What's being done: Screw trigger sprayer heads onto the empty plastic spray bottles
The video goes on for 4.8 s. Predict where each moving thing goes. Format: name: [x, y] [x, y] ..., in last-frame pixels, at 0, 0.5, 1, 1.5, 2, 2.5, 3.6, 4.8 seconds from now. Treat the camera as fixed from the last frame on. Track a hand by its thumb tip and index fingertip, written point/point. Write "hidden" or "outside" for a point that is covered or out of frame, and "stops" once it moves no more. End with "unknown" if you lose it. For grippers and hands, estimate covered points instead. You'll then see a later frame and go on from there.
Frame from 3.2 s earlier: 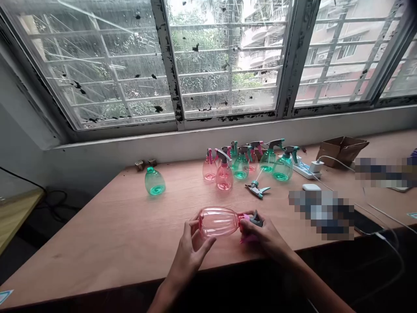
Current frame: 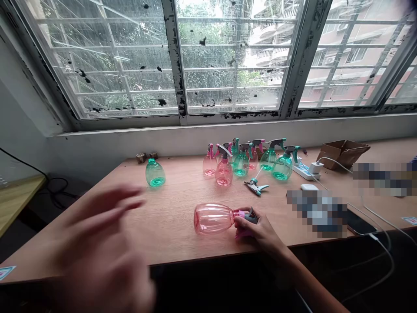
pink spray bottle with trigger head: [216, 218] [216, 216] [217, 211] [218, 210] [217, 215] [217, 214] [217, 216] [215, 212]

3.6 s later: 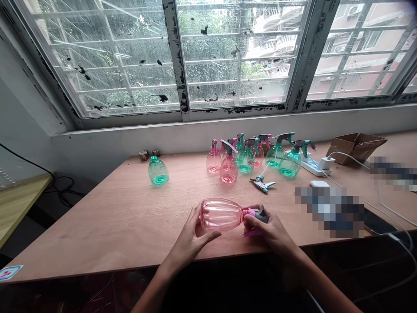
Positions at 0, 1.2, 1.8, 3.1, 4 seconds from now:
pink spray bottle with trigger head: [223, 215] [220, 206] [219, 205] [225, 210] [221, 220]
left hand: [218, 230]/[206, 198] [216, 227]/[201, 197] [215, 224]/[203, 198] [214, 225]/[203, 198] [214, 245]/[192, 213]
right hand: [246, 217]/[246, 214] [242, 213]/[243, 210] [240, 213]/[241, 210] [245, 213]/[243, 215] [245, 224]/[244, 232]

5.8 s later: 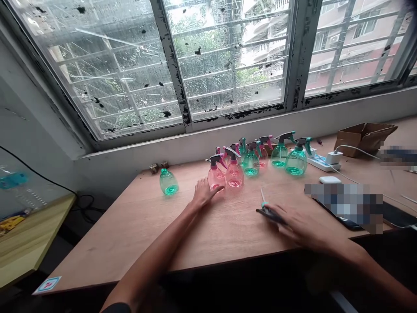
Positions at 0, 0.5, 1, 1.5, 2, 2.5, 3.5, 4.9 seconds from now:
green plastic bottle: [168, 183] [169, 183] [208, 223] [233, 227] [232, 218] [234, 222] [236, 224] [235, 226]
grey and teal trigger sprayer head: [272, 214] [271, 222] [299, 221] [276, 225] [268, 217] [273, 220] [272, 222] [274, 224]
left hand: [217, 184]/[214, 178] [172, 172]/[167, 166] [211, 229]/[204, 204] [238, 241]/[225, 209] [228, 230]/[214, 204] [233, 237]/[216, 205] stops
right hand: [277, 223]/[265, 208] [271, 230]/[264, 212] [290, 220]/[282, 211] [270, 222]/[263, 217] [259, 211]/[257, 209] [259, 219]/[259, 215] [258, 223]/[256, 216] [259, 225]/[256, 218]

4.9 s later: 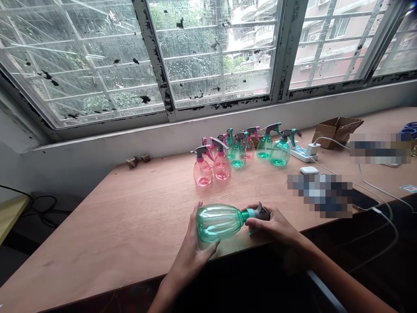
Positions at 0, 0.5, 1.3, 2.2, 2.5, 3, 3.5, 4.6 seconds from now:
left hand: [218, 239]/[200, 203] [222, 238]/[200, 201] [221, 237]/[200, 203] [216, 230]/[197, 202] [222, 239]/[196, 201] [222, 239]/[198, 202] [218, 235]/[197, 202] [218, 237]/[198, 202]

